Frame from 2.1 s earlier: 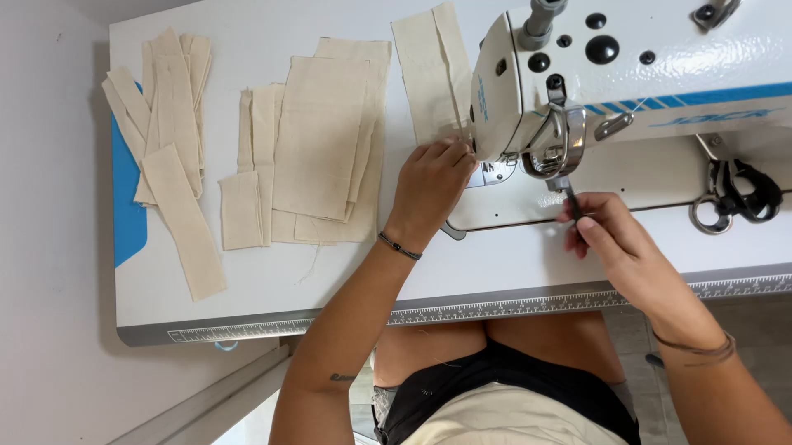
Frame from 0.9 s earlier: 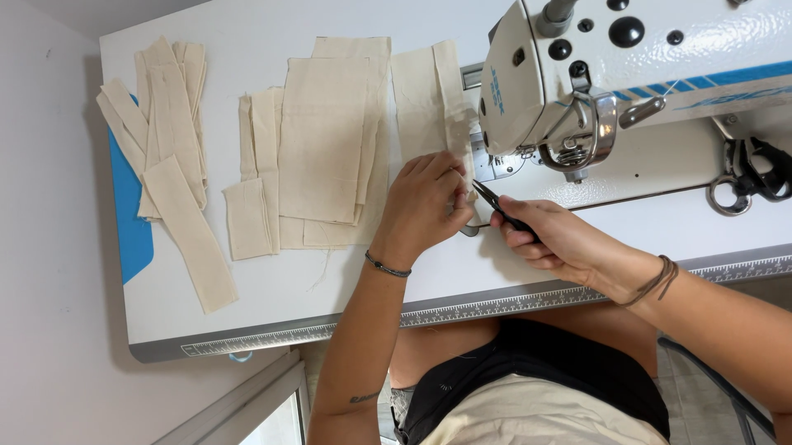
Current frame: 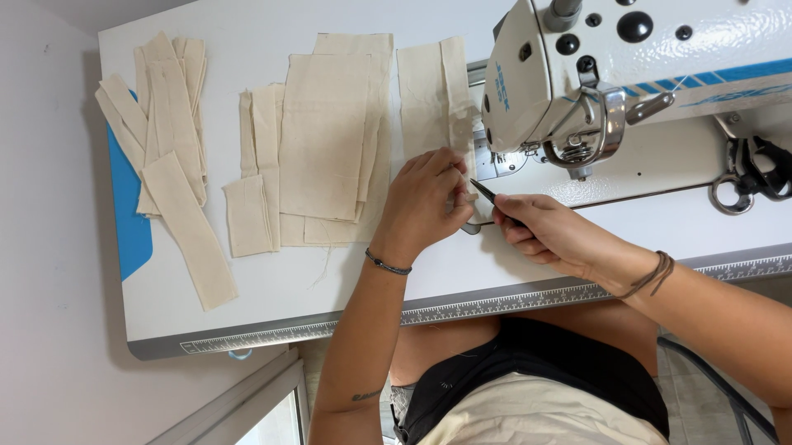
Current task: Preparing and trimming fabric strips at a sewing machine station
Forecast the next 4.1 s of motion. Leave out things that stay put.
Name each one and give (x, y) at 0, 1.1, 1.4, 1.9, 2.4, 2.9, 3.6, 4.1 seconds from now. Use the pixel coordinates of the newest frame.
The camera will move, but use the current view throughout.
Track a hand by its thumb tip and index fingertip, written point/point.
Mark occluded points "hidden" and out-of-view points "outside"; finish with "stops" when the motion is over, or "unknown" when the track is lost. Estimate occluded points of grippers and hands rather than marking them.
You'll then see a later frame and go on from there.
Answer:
cream seamed fabric strip: (436, 114) (494, 245) (502, 257) (484, 252) (485, 238) (483, 237) (484, 260) (508, 298)
black thread snips: (499, 205) (663, 174) stops
left hand: (463, 194)/(458, 197) (507, 285)/(475, 256) (503, 272)/(497, 250) (480, 254)/(479, 217) (478, 238)/(483, 202) (477, 238)/(484, 202) (483, 264)/(475, 231) (508, 274)/(474, 224)
right hand: (500, 194)/(498, 222) (538, 330)/(528, 308) (537, 295)/(542, 231) (547, 306)/(566, 244) (497, 356)/(477, 281) (524, 400)/(512, 387) (535, 328)/(558, 316) (566, 300)/(550, 278)

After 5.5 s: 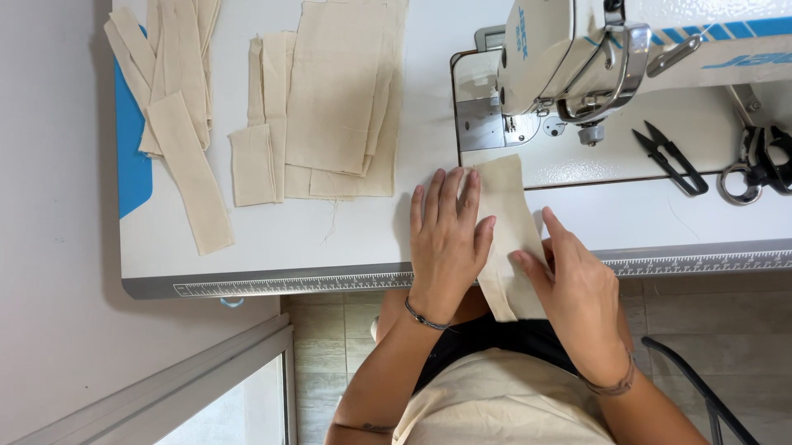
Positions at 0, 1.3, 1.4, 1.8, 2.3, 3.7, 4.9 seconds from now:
left hand: (490, 216)/(474, 173) (493, 173)/(497, 149) (491, 173)/(495, 148) (500, 168)/(492, 147) (492, 174)/(500, 149) (537, 216)/(517, 175) (541, 215)/(516, 169)
right hand: (518, 255)/(546, 215) (537, 274)/(524, 247) (540, 273)/(525, 248) (551, 276)/(530, 245) (538, 277)/(519, 254) (516, 151)/(522, 148) (523, 141)/(535, 138)

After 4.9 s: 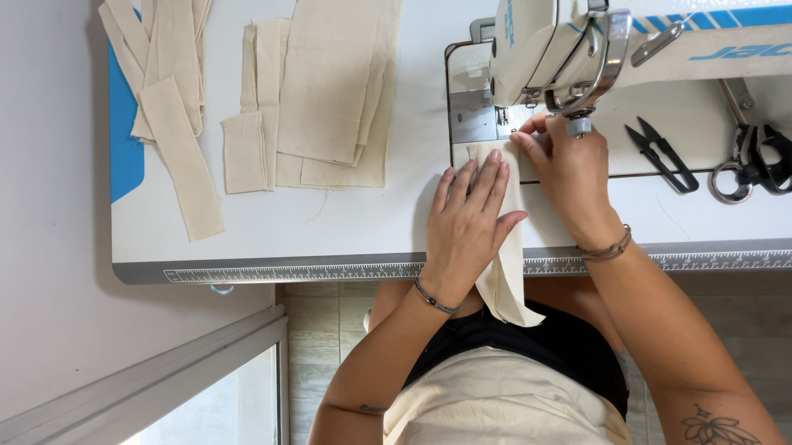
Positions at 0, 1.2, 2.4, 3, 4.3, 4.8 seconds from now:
cream seamed fabric strip: (502, 235) (494, 218) (495, 207) stops
left hand: (529, 210)/(506, 163) (518, 193)/(501, 145) (517, 182)/(499, 125) (517, 180)/(499, 127) (518, 180)/(498, 127) (512, 180)/(497, 138)
right hand: (515, 136)/(527, 133) (514, 151)/(526, 110) (509, 165)/(498, 135) (513, 164)/(505, 128) (508, 162)/(530, 108) (494, 283)/(518, 273)

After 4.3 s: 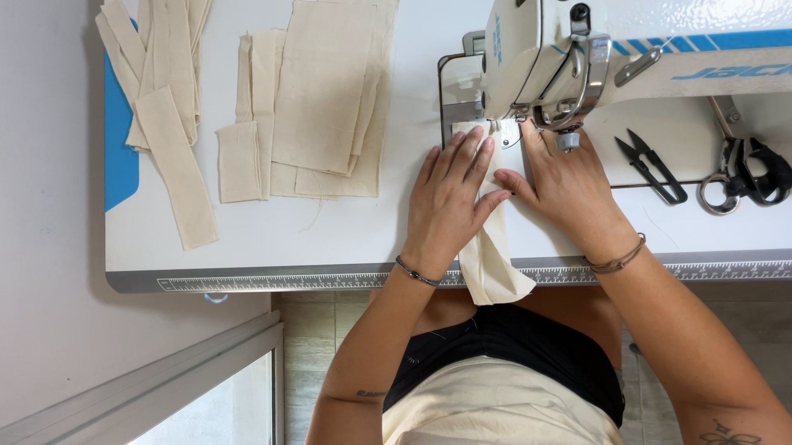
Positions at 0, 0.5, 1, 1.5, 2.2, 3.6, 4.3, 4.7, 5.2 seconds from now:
left hand: (512, 190)/(492, 137) (506, 190)/(491, 149) (476, 288)/(492, 260) (480, 288)/(484, 276) (473, 288)/(470, 285) (496, 249)/(505, 224) (512, 200)/(508, 153) stops
right hand: (502, 172)/(525, 119) (488, 292)/(511, 282) (515, 290)/(516, 302) (512, 296)/(512, 306) (510, 293)/(495, 277) (503, 299)/(493, 294) (502, 309)/(487, 302) (491, 323)/(491, 306) (501, 177)/(512, 123)

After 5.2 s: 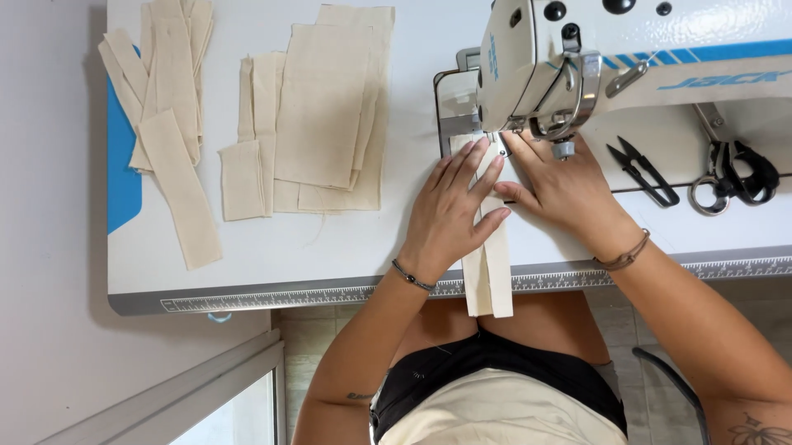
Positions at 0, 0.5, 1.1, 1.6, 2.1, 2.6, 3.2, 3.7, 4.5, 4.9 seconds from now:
cream seamed fabric strip: (485, 226) (484, 226) (483, 223) (478, 223) (479, 226) (479, 227) (478, 216) (474, 207) (471, 188) (471, 172)
left hand: (511, 209)/(502, 157) (511, 206)/(503, 155) (507, 205)/(499, 156) (503, 204)/(497, 158) (502, 210)/(496, 163) (503, 212)/(496, 164) (506, 220)/(500, 185) (508, 220)/(500, 181) (504, 198)/(497, 159) (498, 188)/(496, 152)
right hand: (499, 185)/(508, 133) (496, 190)/(507, 134) (578, 167)/(596, 131) (762, 194)/outside (748, 192)/outside unknown

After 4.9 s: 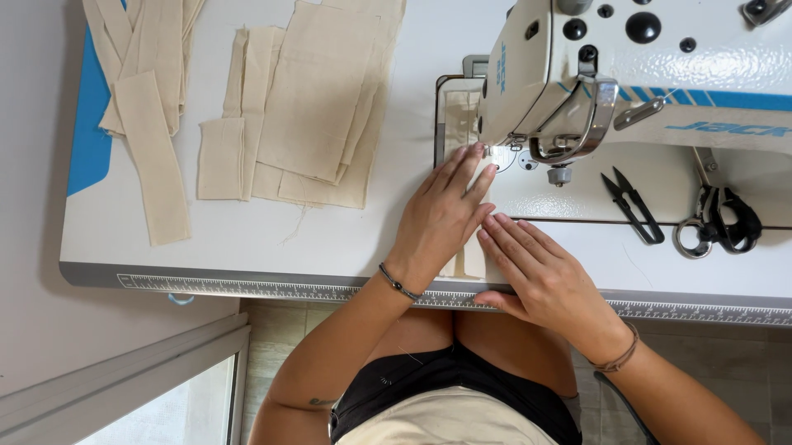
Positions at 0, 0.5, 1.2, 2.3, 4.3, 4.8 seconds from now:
cream seamed fabric strip: (464, 183) (465, 166) (465, 147) (465, 117) (466, 69) (461, 67)
left hand: (490, 203)/(492, 167) (473, 238)/(476, 207) (456, 228)/(479, 199) (473, 213)/(479, 184) (489, 199)/(479, 156) (489, 197)/(479, 152)
right hand: (471, 298)/(479, 232) (470, 291)/(479, 215) (471, 274)/(483, 194) (470, 256)/(485, 186) (748, 232)/outside (764, 236)/(765, 223)

